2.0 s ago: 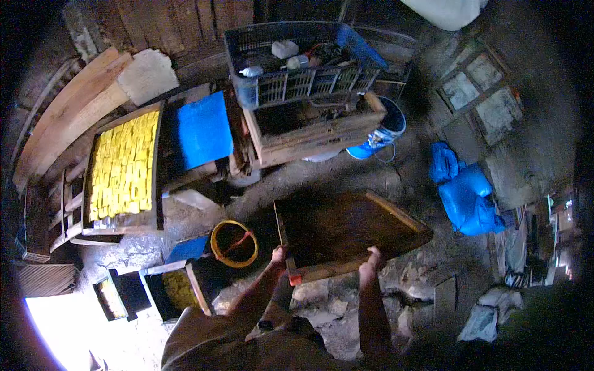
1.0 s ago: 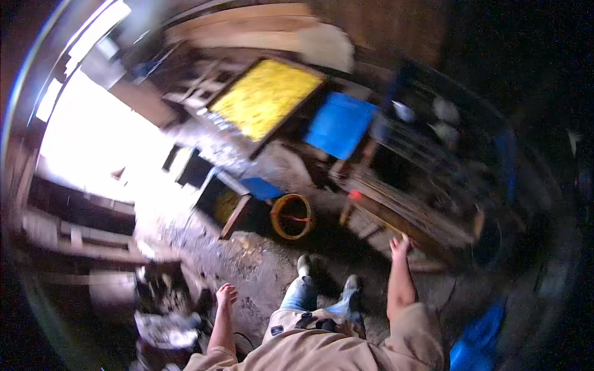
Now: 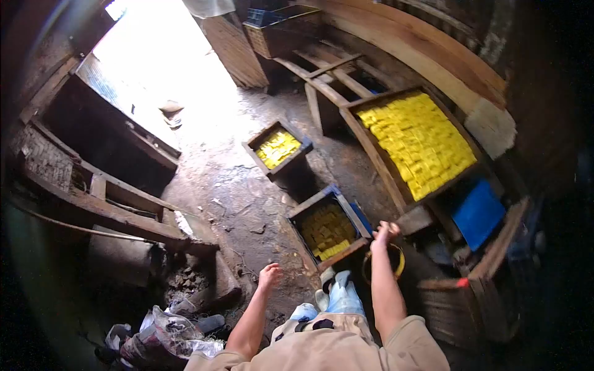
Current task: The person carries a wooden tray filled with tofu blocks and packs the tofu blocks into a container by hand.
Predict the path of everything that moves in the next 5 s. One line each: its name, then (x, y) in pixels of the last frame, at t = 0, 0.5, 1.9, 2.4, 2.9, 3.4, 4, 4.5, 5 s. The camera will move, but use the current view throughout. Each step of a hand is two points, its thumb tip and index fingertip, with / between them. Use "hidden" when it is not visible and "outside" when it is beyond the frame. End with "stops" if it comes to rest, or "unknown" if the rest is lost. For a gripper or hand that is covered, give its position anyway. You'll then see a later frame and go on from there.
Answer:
wooden tray filled with yellow tofu: (414, 146) (414, 146) (372, 132) (369, 137) (357, 134) (361, 145) (345, 121) (349, 113) (354, 111)
left hand: (275, 268)/(277, 264) (312, 178)/(314, 181) (307, 162)/(305, 158) (314, 108)/(306, 109) (278, 109)/(296, 115) (318, 114)/(318, 118) (295, 110)/(295, 112) (309, 109)/(307, 110) (312, 107)/(309, 109)
right hand: (382, 222)/(390, 223) (405, 205)/(413, 218) (395, 175)/(406, 185) (351, 186)/(368, 199) (382, 202)/(394, 200) (408, 193)/(412, 196) (413, 133)/(409, 133) (414, 118)/(412, 117) (417, 111)/(415, 109)

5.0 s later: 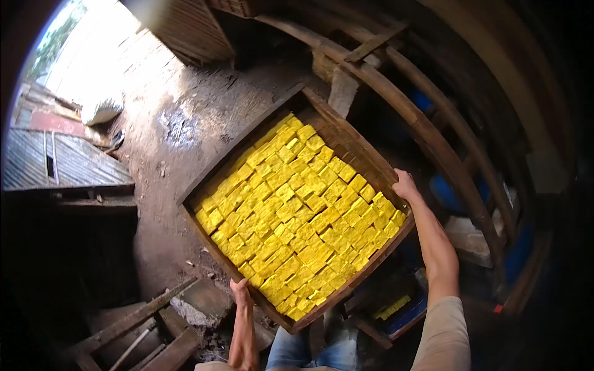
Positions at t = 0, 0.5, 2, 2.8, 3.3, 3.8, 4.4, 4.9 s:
wooden tray filled with yellow tofu: (297, 210) (308, 213) (322, 217) stops
large handful of yellow tofu blocks: hidden hidden (382, 203) (359, 249) (343, 262) (333, 262) (327, 263) (325, 264)
left hand: (246, 279)/(242, 269) (244, 276)/(238, 272) (345, 248)/(347, 233) (352, 236)/(362, 227) (334, 254)/(345, 244) (326, 256)/(335, 240) (319, 257)/(329, 240) (317, 258)/(329, 240)
right hand: (395, 183)/(390, 171) (412, 216)/(411, 209) (380, 208)/(382, 195) (406, 242)/(408, 232) (398, 237)/(402, 227) (386, 234)/(392, 219) (382, 237)/(385, 226) (378, 227)/(386, 206)

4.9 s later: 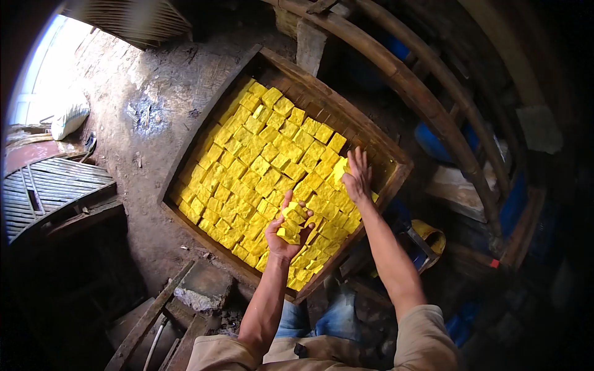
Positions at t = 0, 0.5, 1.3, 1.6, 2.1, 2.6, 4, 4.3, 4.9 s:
large handful of yellow tofu blocks: (292, 224) (300, 206) (307, 242) (307, 243) (304, 247) (298, 254) (364, 313) (353, 309) (383, 296)
small stack of yellow tofu blocks: hidden hidden (362, 198) (353, 204) (343, 199) (336, 180) (403, 259) (400, 254) (409, 260)
left hand: (281, 218)/(292, 196) (288, 201)/(309, 181) (281, 227)/(304, 217) (284, 227)/(306, 220) (283, 231)/(304, 222) (277, 239)/(299, 232) (356, 304)/(365, 295) (344, 301)/(352, 291) (381, 285)/(387, 282)
right hand: (344, 174)/(350, 150) (342, 206)/(339, 190) (362, 203)/(365, 194) (353, 207)/(358, 196) (344, 203)/(349, 187) (333, 184)/(337, 170) (396, 268)/(398, 257) (392, 263)/(394, 251) (401, 275)/(404, 269)

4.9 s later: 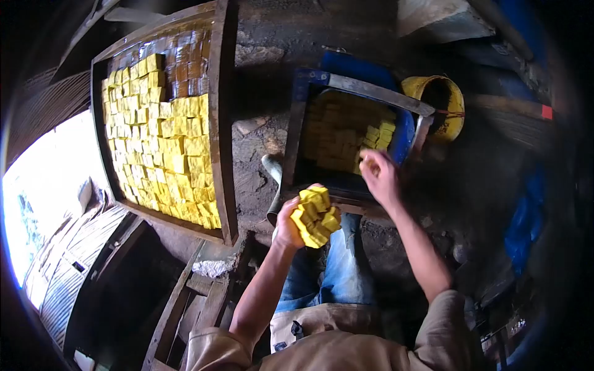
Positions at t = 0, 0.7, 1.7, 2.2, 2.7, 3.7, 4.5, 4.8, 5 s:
large handful of yellow tofu blocks: (316, 216) (335, 223) (320, 211) (327, 200) (299, 208) (296, 218) (292, 221) stops
yellow tofu block: hidden (376, 183) (368, 164) (368, 164) (368, 164) hidden hidden hidden hidden
small stack of yellow tofu blocks: hidden hidden hidden hidden (353, 121) (355, 126) (351, 124) (360, 122) (370, 121)
left hand: (295, 198)/(320, 187) (324, 205)/(350, 190) (301, 187)/(323, 182) (308, 184)/(331, 174) (286, 197)/(306, 190) (282, 209)/(303, 201) (279, 214)/(299, 203) stops
right hand: (363, 166)/(363, 155) (378, 180)/(374, 173) (365, 174)/(367, 169) (324, 222)/(337, 183) (350, 130)/(351, 113) (350, 122)/(362, 114) (348, 121)/(355, 105) (350, 127)/(366, 112) (365, 114)/(381, 115)

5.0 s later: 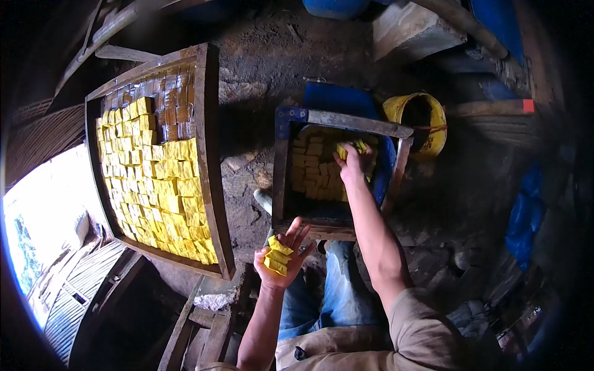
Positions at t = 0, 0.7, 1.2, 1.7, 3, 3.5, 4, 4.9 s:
large handful of yellow tofu blocks: (277, 256) (280, 253) (319, 221) (329, 204) (323, 207) (352, 153) (359, 151) hidden
left hand: (265, 249)/(282, 238) (267, 249)/(285, 236) (309, 209)/(318, 194) (323, 201)/(330, 191) (323, 213)/(327, 198) (314, 207)/(321, 197) (293, 228)/(300, 215) (165, 227)/(167, 213)
right hand: (345, 144)/(361, 142) (348, 147)/(365, 144) (313, 231)/(325, 205) (334, 207)/(334, 187) (321, 222)/(320, 192) (344, 156)/(355, 144) (342, 162)/(349, 149) (183, 158)/(174, 158)

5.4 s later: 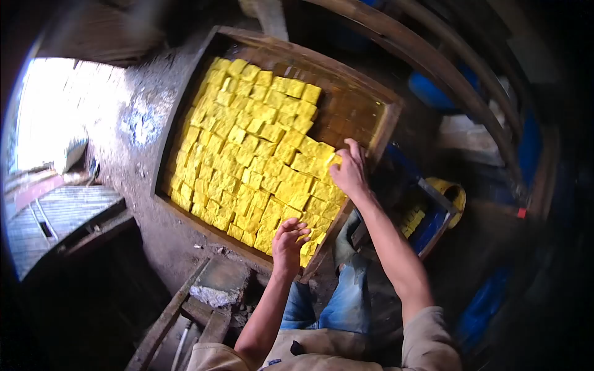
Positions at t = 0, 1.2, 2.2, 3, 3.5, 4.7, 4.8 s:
yellow bucket with red handle: (445, 201) (445, 201) (445, 201) (445, 201) (445, 201) (445, 289) (443, 290)
small stack of yellow tofu blocks: (334, 161) (405, 213) (398, 212) hidden hidden hidden hidden
left hand: (293, 234)/(295, 221) (351, 247)/(353, 238) (367, 251)/(366, 244) (379, 255)/(378, 248) (417, 264)/(416, 259) (435, 236)/(442, 235) (435, 234)/(443, 232)
right hand: (336, 162)/(339, 153) (404, 215)/(408, 209) (397, 212)/(400, 208) (388, 218)/(387, 214) (436, 234)/(434, 232) (446, 325)/(447, 321) (449, 323)/(448, 321)

